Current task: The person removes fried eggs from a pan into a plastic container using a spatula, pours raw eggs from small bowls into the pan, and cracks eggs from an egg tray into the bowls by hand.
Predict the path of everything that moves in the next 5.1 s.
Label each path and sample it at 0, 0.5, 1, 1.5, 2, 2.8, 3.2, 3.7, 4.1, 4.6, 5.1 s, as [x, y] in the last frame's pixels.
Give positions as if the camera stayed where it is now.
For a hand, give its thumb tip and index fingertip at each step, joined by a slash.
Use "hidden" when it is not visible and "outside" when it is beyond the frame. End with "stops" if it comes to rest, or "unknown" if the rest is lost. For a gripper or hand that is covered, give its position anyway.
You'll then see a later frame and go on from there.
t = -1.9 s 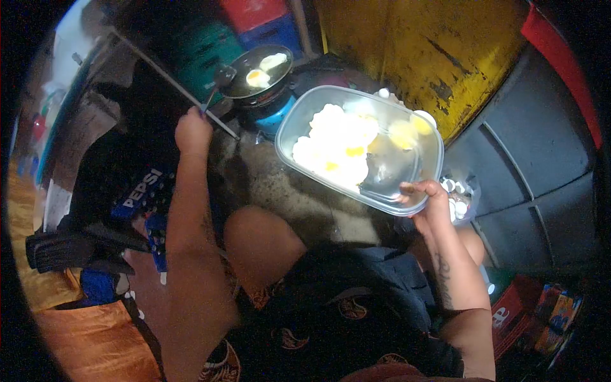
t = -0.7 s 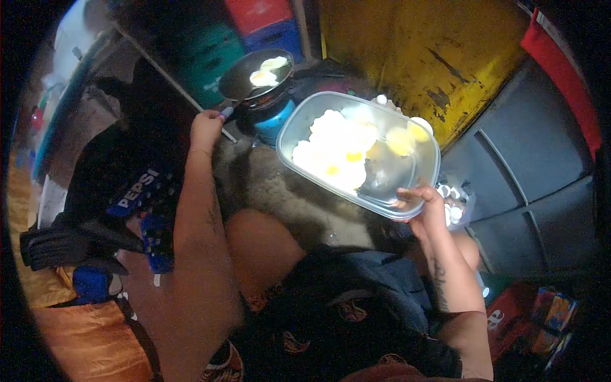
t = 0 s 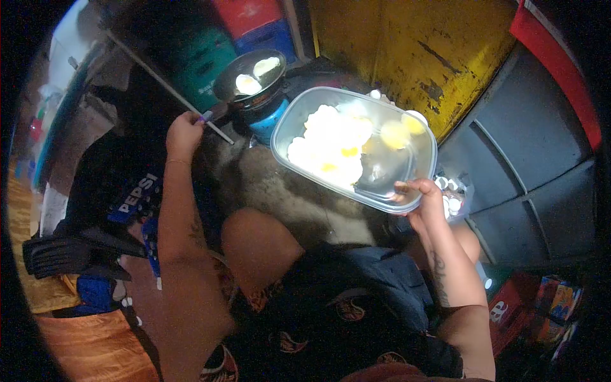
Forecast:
metal spatula with purple handle: [221, 108] [216, 108] [230, 109] [236, 104] [231, 123] [227, 133] [224, 133] [222, 129] [222, 130] [227, 131] [278, 166]
fried egg: [248, 85] [250, 85] [266, 81] [270, 75] [262, 82] [256, 89] [253, 91] [253, 86] [253, 87] [271, 83] [342, 136]
left hand: [202, 121]/[198, 119] [196, 122]/[192, 119] [206, 125]/[203, 121] [218, 119]/[212, 114] [212, 143]/[212, 143] [208, 157]/[207, 156] [208, 159]/[205, 156] [203, 156]/[202, 154] [203, 156]/[201, 154] [201, 167]/[198, 161] [240, 198]/[239, 186]
right hand: [412, 182]/[403, 178] [412, 182]/[401, 181] [409, 181]/[399, 180] [408, 181]/[400, 182] [412, 179]/[401, 175] [409, 175]/[392, 168] [405, 174]/[391, 166] [401, 171]/[390, 166] [400, 170]/[386, 164] [400, 168]/[385, 166] [405, 172]/[397, 167]

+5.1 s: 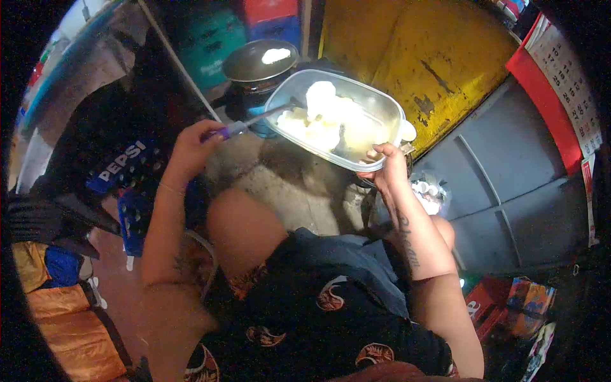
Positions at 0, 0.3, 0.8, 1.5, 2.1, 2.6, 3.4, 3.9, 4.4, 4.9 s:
clear plastic container: [334, 120] [333, 129] [337, 132] [337, 134] [335, 132] [341, 131] [343, 130] [345, 130] stops
metal spatula with purple handle: [260, 117] [279, 125] [280, 127] [284, 122] [257, 117] [227, 80] [255, 75] [239, 65] [248, 74] [258, 72]
fried egg: [321, 96] [335, 112] [333, 115] [336, 118] hidden hidden hidden hidden hidden hidden
left hand: [220, 138]/[222, 128] [243, 146]/[243, 133] [243, 149]/[246, 136] [246, 144]/[251, 131] [225, 135]/[226, 128] [209, 89]/[206, 88] [244, 82]/[239, 82] [226, 78]/[222, 75] [232, 83]/[228, 84] [244, 81]/[239, 81]
right hand: [378, 145]/[371, 143] [380, 155]/[375, 151] [379, 156]/[374, 154] [377, 156]/[371, 154] [379, 157]/[374, 156] [387, 161]/[380, 157] [388, 162]/[381, 161] stops

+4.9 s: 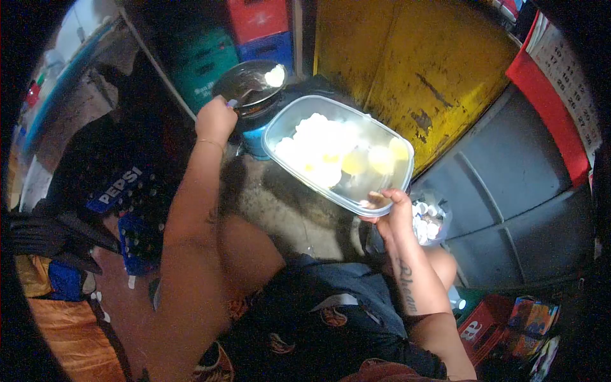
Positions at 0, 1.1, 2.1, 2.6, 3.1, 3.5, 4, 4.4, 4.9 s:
clear plastic container: [338, 156] [338, 153] [335, 152] [337, 151] [328, 149] [326, 151] [332, 157] [330, 158] [324, 156]
metal spatula with purple handle: [243, 96] [248, 97] [251, 88] [250, 87] [241, 96] [229, 105] [219, 116] [231, 154] [226, 157]
fried egg: [275, 75] [266, 72] [265, 68] [265, 68] [262, 68] [256, 72] [253, 75] [279, 122] [297, 139]
left hand: [229, 107]/[224, 106] [234, 107]/[228, 110] [242, 102]/[238, 103] [242, 103]/[238, 103] [227, 112]/[223, 110] [216, 129]/[210, 123] [200, 149]/[196, 142] [195, 195]/[194, 181] [188, 213]/[189, 198]
right hand: [385, 191]/[377, 186] [387, 189]/[376, 185] [383, 186]/[373, 185] [383, 187]/[376, 184] [377, 180]/[369, 179] [373, 179]/[363, 178] [373, 184]/[366, 175] [367, 185]/[364, 177] [363, 184]/[362, 173]

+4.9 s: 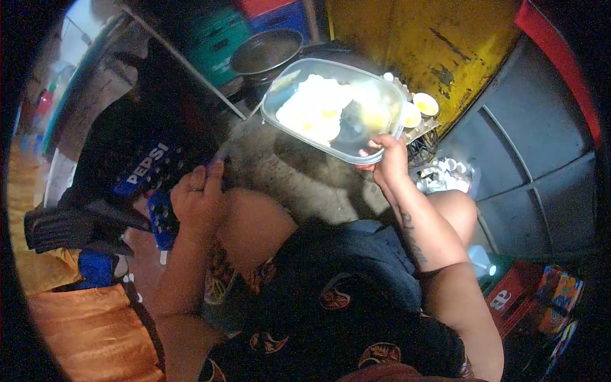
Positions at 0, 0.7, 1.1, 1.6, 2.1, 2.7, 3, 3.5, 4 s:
clear plastic container: [333, 111] [338, 106] [299, 123] [202, 171] [211, 176] [217, 182] stops
metal spatula with purple handle: [243, 124] [261, 154] [275, 160] [189, 211] [202, 215] [272, 119] [316, 61] [303, 69] [298, 64]
small white bowl: hidden hidden [421, 109] [421, 109] [421, 109] [421, 109] [419, 109] [418, 109] [396, 70]
left hand: [213, 178]/[214, 164] [255, 205]/[244, 196] [297, 205]/[285, 204] [217, 251]/[211, 249] [233, 251]/[221, 249] [266, 170]/[260, 164] [310, 87]/[308, 87] [303, 94]/[295, 94] [299, 91]/[292, 80]
right hand: [378, 136]/[378, 127] [395, 124]/[385, 124] [350, 108]/[342, 108] [228, 156]/[228, 158] [263, 181]/[247, 163] [419, 116]/[418, 117] [426, 115]/[425, 116] [425, 115]/[425, 115] [408, 83]/[408, 80]

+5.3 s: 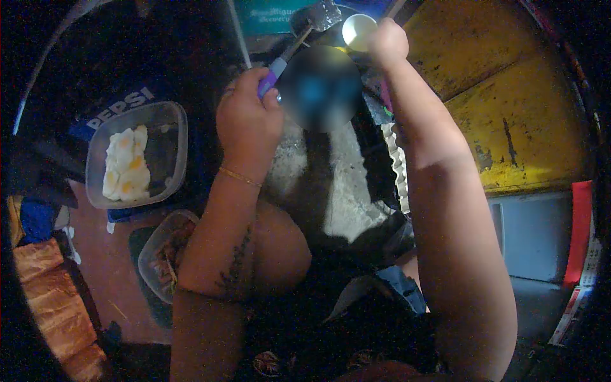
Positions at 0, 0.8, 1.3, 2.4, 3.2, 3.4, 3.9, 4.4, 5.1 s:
metal spatula with purple handle: [295, 46] [298, 68] [312, 68] [342, 66] [330, 63] [318, 55] [295, 38] [278, 34] [279, 40]
small white bowl: [359, 32] [402, 49] [432, 180] [416, 186] stops
small white bowl: [438, 178] [438, 178] [438, 178] [437, 177] [470, 139] [456, 94] [376, 25] [353, 16] [341, 6]
left hand: [272, 93]/[264, 73] [279, 99]/[269, 83] [297, 99]/[298, 106] [326, 107]/[326, 110] [322, 112]/[308, 97] [311, 109]/[297, 93] [288, 93]/[276, 78] [275, 83]/[262, 67] [274, 89]/[263, 71]
right hand: [366, 33]/[380, 29] [417, 51]/[412, 47] [437, 191]/[437, 186] [442, 189]/[440, 190] [479, 150]/[477, 152] [470, 108]/[467, 110] [393, 35]/[393, 35] [364, 12]/[373, 16] outside

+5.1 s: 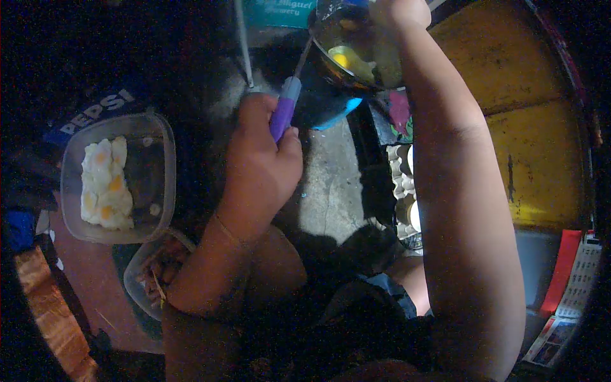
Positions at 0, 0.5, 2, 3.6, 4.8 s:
metal spatula with purple handle: [303, 59] [329, 74] [429, 115] [390, 74] [327, 47]
small white bowl: [368, 8] [414, 20] [442, 197] [442, 197] hidden
small white bowl: hidden hidden [454, 202] [455, 95] [391, 21]
left hand: [288, 131]/[275, 105] [309, 144]/[292, 121] [392, 172]/[382, 154] [373, 137]/[357, 115] [325, 116]/[307, 100]
right hand: outside [439, 15]/[436, 18] [444, 201]/[445, 202] [469, 125]/[471, 123] [399, 43]/[404, 45]

